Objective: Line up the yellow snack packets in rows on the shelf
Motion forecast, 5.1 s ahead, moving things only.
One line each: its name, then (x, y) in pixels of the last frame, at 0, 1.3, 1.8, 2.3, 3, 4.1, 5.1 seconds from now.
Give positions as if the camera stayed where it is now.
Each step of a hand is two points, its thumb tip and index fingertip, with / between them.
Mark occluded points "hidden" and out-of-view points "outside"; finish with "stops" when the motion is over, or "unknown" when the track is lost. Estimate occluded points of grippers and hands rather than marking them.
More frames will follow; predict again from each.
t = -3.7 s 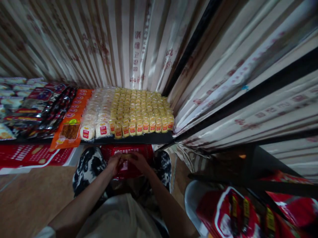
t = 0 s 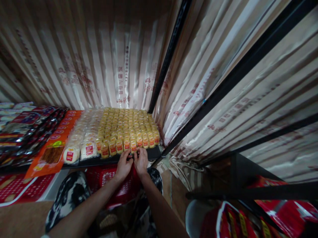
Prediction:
small yellow snack packet: (133, 147) (135, 147) (145, 152) (155, 142) (162, 142) (162, 141) (159, 141)
left hand: (131, 159)/(133, 150) (129, 160)/(130, 153) (144, 152)/(143, 149) (153, 143)/(151, 138) (159, 142)/(161, 135) (154, 148)/(156, 143) (141, 163)/(145, 160)
right hand: (137, 153)/(135, 150) (134, 152)/(138, 146) (144, 157)/(147, 150) (148, 161)/(151, 152) (152, 159)/(157, 149) unknown

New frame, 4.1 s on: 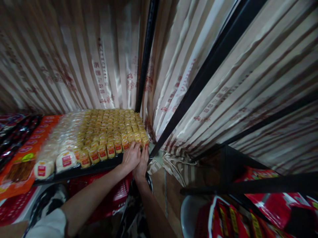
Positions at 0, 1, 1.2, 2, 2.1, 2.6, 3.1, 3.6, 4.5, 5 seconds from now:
left hand: (140, 150)/(142, 145) (125, 168)/(131, 164) (127, 164)/(133, 159) (133, 151)/(138, 146) (133, 151)/(139, 146) (134, 151)/(139, 147) (135, 152)/(140, 146) (137, 158)/(142, 151) (79, 173)/(83, 158) (72, 173)/(77, 159)

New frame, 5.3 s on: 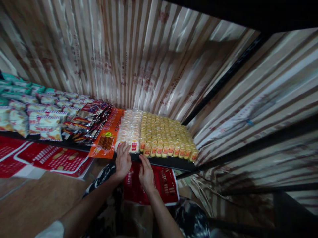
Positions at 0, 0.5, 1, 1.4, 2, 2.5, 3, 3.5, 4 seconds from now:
left hand: (127, 154)/(131, 146) (120, 146)/(120, 139) (121, 145)/(118, 138) (121, 145)/(119, 139) (118, 136)/(118, 131) (124, 135)/(120, 130) (127, 134)/(123, 129) (125, 133)/(124, 129) unknown
right hand: (143, 167)/(139, 156) (131, 159)/(128, 147) (130, 157)/(128, 147) (125, 143)/(125, 135) (125, 142)/(126, 134) (127, 142)/(127, 134) (129, 143)/(130, 135) stops

